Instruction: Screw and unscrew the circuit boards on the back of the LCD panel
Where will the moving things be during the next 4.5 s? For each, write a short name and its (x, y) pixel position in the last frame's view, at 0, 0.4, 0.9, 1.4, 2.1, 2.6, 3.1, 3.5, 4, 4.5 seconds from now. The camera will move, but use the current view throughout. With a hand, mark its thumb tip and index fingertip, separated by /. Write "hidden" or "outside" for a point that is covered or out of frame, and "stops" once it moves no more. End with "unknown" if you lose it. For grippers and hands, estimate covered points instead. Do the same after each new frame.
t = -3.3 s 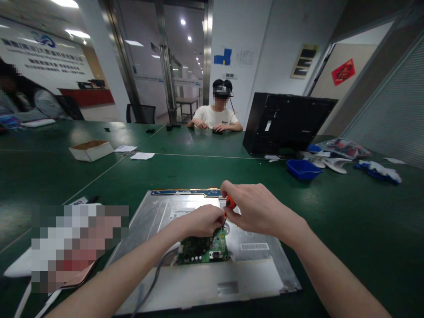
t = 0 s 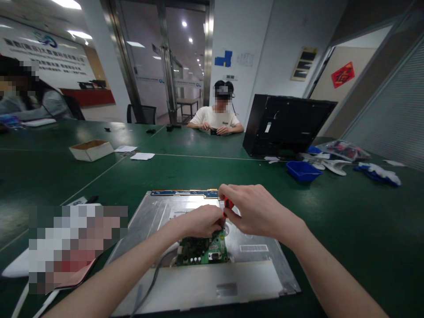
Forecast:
orange and black screwdriver: (227, 208) (228, 208) (228, 208) (229, 207) (228, 207) (228, 207) (228, 206) (230, 205) (237, 198) (240, 183)
right hand: (228, 208)/(226, 204) (228, 210)/(224, 202) (226, 209)/(228, 202) (230, 206)/(229, 201) (232, 210)/(229, 204) (229, 208)/(226, 203) (230, 207)/(226, 202) (229, 206)/(229, 202) (236, 199)/(237, 191) (239, 186)/(246, 179)

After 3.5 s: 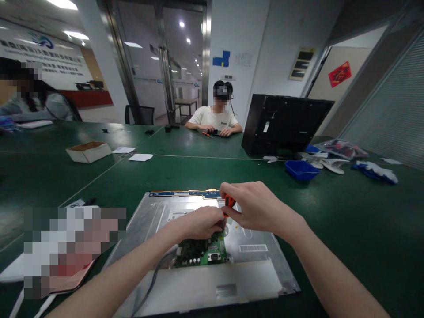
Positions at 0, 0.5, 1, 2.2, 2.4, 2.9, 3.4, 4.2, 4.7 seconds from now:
orange and black screwdriver: (229, 206) (236, 198) (239, 183) (252, 202) (251, 203) (247, 208) (255, 203) (255, 211) (250, 233)
left hand: (218, 229)/(222, 232) (215, 223)/(221, 220) (183, 207)/(185, 207) (225, 249)/(230, 250) (225, 254)/(227, 256) (229, 259)/(228, 261) (227, 267)/(227, 263) (227, 261)/(228, 262) (224, 264)/(228, 265)
right hand: (228, 207)/(228, 202) (235, 199)/(236, 191) (238, 186)/(245, 179) (253, 203)/(254, 200) (251, 205)/(253, 202) (248, 209)/(249, 205) (260, 200)/(264, 199) (253, 193)/(259, 193) (246, 219)/(248, 224)

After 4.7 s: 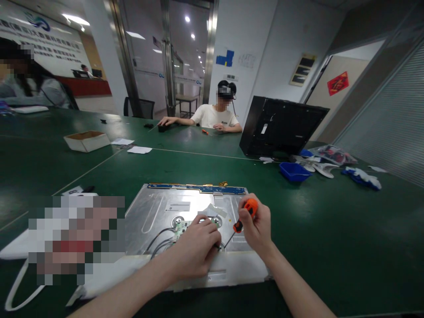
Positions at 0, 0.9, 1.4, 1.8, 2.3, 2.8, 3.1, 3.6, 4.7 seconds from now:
orange and black screwdriver: (241, 221) (235, 224) (229, 228) (227, 226) (229, 228) (229, 228) (226, 225) stops
left hand: (216, 251)/(219, 251) (215, 251)/(220, 251) (216, 250)/(221, 248) stops
right hand: (238, 209)/(240, 214) (225, 220)/(231, 211) (230, 234)/(223, 212) (223, 232)/(220, 212) (221, 231)/(222, 213) (219, 229)/(222, 214) (230, 230)/(223, 207) (228, 231)/(223, 209) (224, 225)/(225, 208)

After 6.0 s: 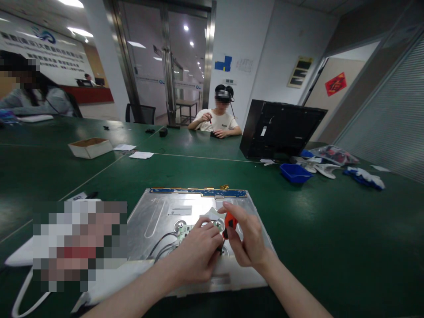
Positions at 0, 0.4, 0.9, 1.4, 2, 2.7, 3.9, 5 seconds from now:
right hand: (230, 231)/(224, 207) (222, 231)/(222, 212) (221, 230)/(223, 214) (224, 229)/(225, 217) (224, 230)/(224, 215) (223, 231)/(224, 216) (224, 231)/(224, 213) (223, 231)/(225, 217)

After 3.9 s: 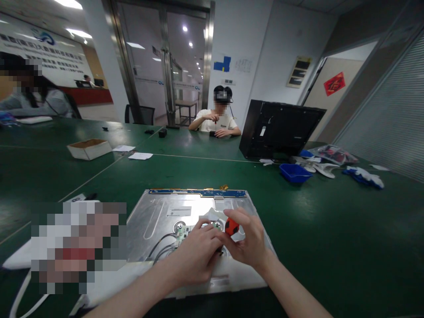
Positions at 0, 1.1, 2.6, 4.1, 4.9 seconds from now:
right hand: (223, 232)/(223, 214) (222, 231)/(224, 217) (223, 227)/(228, 227) (223, 233)/(223, 227) (224, 231)/(222, 222)

